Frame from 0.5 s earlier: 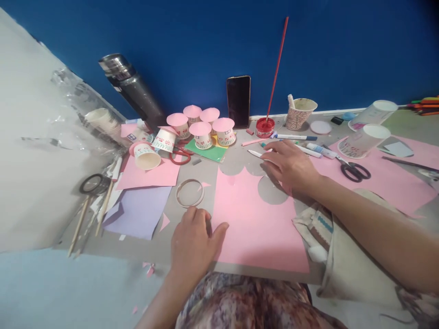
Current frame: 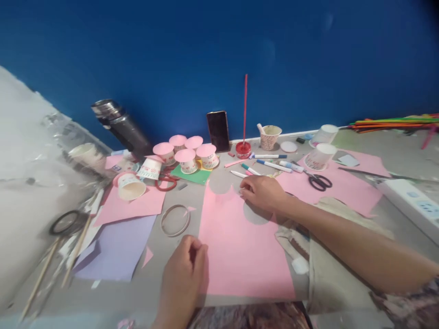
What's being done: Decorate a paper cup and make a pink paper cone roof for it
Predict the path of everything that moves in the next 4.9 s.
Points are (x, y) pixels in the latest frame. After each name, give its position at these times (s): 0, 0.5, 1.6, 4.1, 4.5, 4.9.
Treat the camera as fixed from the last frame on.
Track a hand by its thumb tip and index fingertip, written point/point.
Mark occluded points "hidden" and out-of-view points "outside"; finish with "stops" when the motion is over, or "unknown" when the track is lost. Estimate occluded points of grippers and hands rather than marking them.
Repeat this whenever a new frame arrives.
pink paper sheet with circular cutouts: (244, 243) (231, 249) (231, 202) (237, 222) stops
black-handled scissors: (316, 180) (316, 181) (253, 178) (252, 193) stops
left hand: (202, 243)/(198, 251) (207, 235)/(202, 219) (204, 190)/(202, 171) (211, 196)/(208, 179) (214, 202)/(212, 183) (213, 199)/(211, 182)
right hand: (244, 189)/(245, 190) (314, 182)/(325, 188) (257, 193)/(253, 200) (253, 212)/(263, 215) (251, 202)/(269, 209) (249, 203)/(270, 208)

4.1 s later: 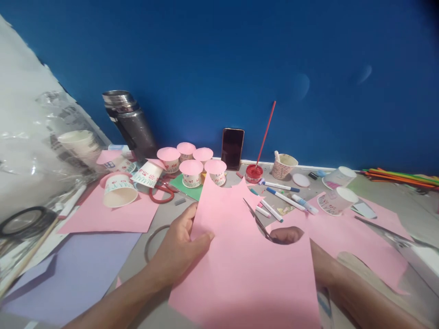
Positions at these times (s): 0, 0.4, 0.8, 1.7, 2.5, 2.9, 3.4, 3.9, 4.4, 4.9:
pink paper sheet with circular cutouts: (244, 270) (243, 270) (241, 270) (237, 272) (229, 274) (225, 274) (222, 274) stops
black-handled scissors: (265, 232) (269, 236) (269, 237) (270, 238) (271, 240) stops
left hand: (220, 229)/(215, 203) (221, 238)/(220, 208) (222, 235)/(219, 208) (217, 242)/(218, 209) (211, 241)/(214, 202) (209, 241)/(214, 203) (207, 244)/(214, 205) stops
right hand: (266, 260)/(276, 264) (269, 249)/(283, 258) (265, 250)/(285, 257) (272, 253)/(284, 264) (274, 261)/(280, 263) (271, 262)/(282, 265) (270, 260)/(285, 262) (269, 263)/(282, 265) (270, 261)/(281, 265) (269, 261)/(286, 263)

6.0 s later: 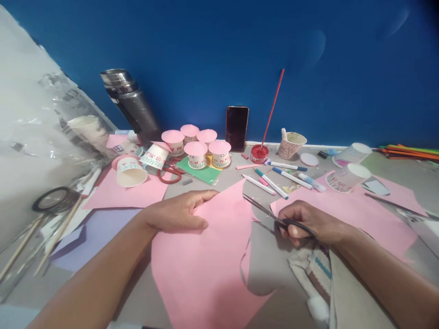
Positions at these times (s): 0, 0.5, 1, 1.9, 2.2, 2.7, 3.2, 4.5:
pink paper sheet with circular cutouts: (206, 260) (207, 263) (207, 264) (202, 270) (201, 269) (201, 272) (200, 277) (196, 287)
black-handled scissors: (278, 219) (278, 224) (278, 223) (277, 228) (277, 227) (277, 230) (277, 231) (277, 234)
left hand: (204, 228)/(230, 200) (205, 228)/(230, 201) (205, 228)/(229, 203) (203, 232)/(229, 210) (203, 232)/(228, 209) (202, 236)/(227, 216) (203, 237)/(228, 218) (202, 240)/(227, 229)
right hand: (287, 233)/(292, 240) (283, 239)/(291, 242) (281, 240)/(291, 242) (280, 246)/(291, 246) (281, 245)/(293, 245) (283, 248)/(295, 250) (283, 250)/(296, 250) (282, 254)/(298, 253)

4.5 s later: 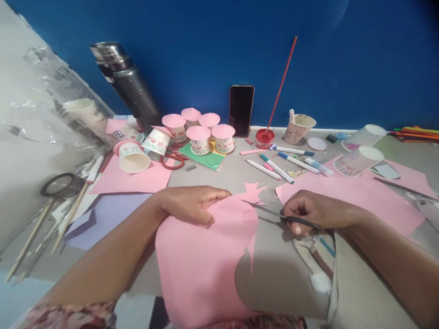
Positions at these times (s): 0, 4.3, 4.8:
pink paper sheet with circular cutouts: (204, 263) (210, 167) (213, 164)
black-handled scissors: (283, 216) (278, 188) (278, 189)
left hand: (208, 221)/(232, 211) (229, 173)/(225, 166) unknown
right hand: (287, 233)/(303, 233) (286, 190)/(279, 218) (287, 192)/(282, 219)

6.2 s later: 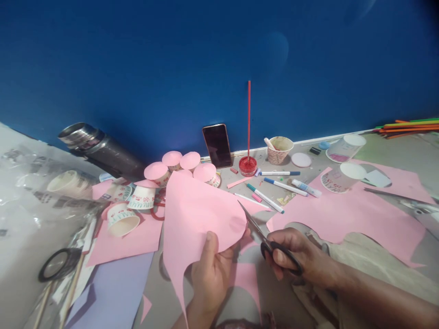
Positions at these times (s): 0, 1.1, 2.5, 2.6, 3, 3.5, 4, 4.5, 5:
left hand: (217, 229)/(215, 210) (218, 230)/(212, 210) (216, 229)/(217, 206) (217, 229)/(218, 206) (214, 229)/(213, 210) (218, 229)/(217, 209) (217, 232)/(214, 209) (218, 234)/(224, 215) (217, 233)/(223, 211)
right hand: (271, 255)/(277, 272) (274, 253)/(276, 270) (275, 260)/(279, 269) (275, 258)/(280, 268) (275, 258)/(284, 271) (278, 258)/(283, 270) (277, 258)/(283, 272) (279, 262)/(280, 270) (279, 262)/(283, 272)

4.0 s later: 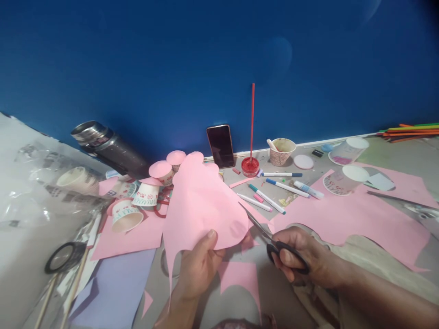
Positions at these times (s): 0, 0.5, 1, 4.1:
pink paper sheet with circular cutouts: (200, 213) (202, 213) (203, 213) (209, 211)
black-handled scissors: (272, 241) (274, 243) (274, 243) (273, 251)
left hand: (219, 229)/(217, 207) (220, 231)/(226, 213) (219, 230)/(226, 209) (210, 245)/(214, 237)
right hand: (279, 255)/(284, 270) (280, 260)/(281, 268) (280, 259)/(284, 270) (279, 268)/(284, 276)

